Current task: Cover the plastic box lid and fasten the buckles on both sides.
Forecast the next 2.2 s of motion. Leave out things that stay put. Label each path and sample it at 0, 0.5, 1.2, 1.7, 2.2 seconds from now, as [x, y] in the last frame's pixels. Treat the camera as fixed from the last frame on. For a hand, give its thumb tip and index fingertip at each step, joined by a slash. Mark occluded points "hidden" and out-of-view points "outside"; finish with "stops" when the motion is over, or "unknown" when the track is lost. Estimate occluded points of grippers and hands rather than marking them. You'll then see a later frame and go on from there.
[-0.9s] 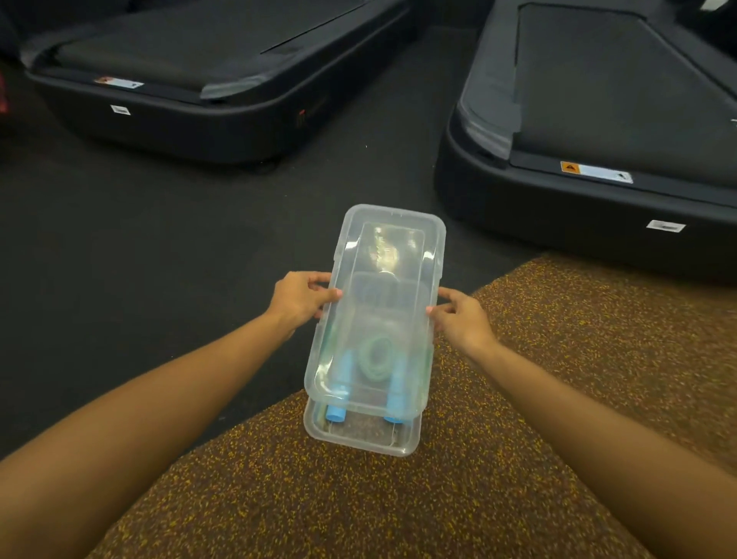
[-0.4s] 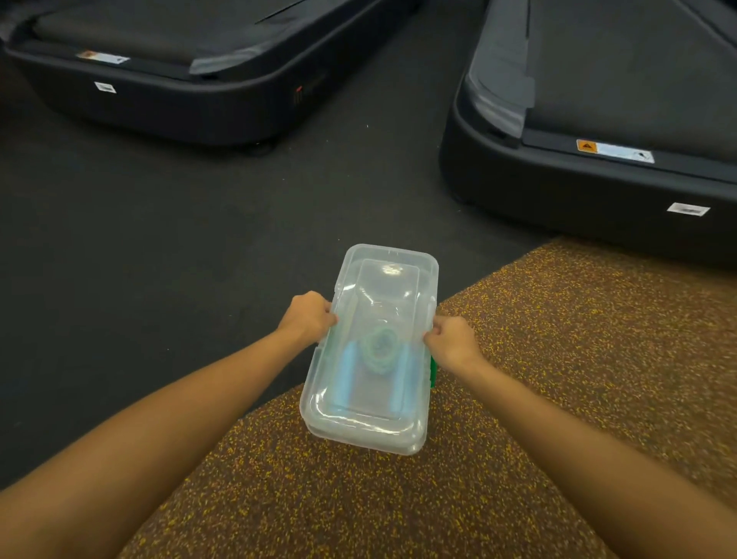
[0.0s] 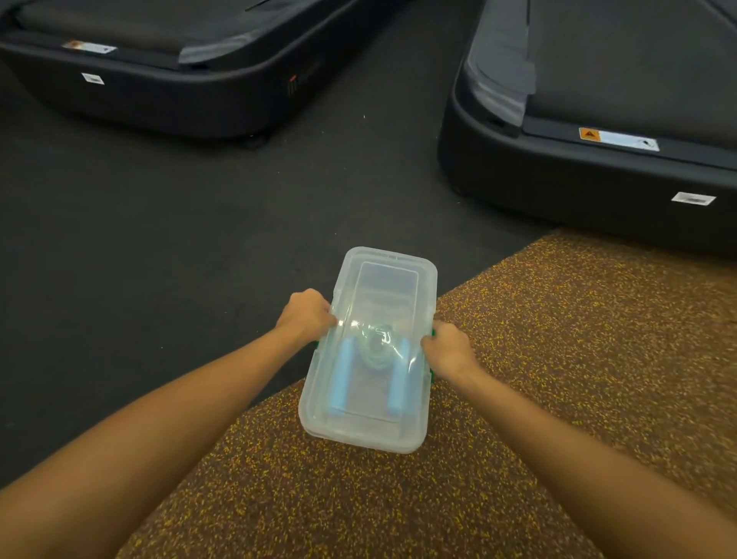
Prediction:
green plastic buckle: [433, 357] [433, 357] [435, 351] [434, 343] [429, 342]
left hand: [334, 319]/[332, 325] [336, 325]/[332, 324] [318, 299]/[334, 332] [304, 298]/[323, 320] [321, 308]/[320, 328]
right hand: [431, 337]/[424, 333] [424, 340]/[417, 331] [458, 325]/[443, 344] [459, 324]/[436, 331] [440, 323]/[408, 337]

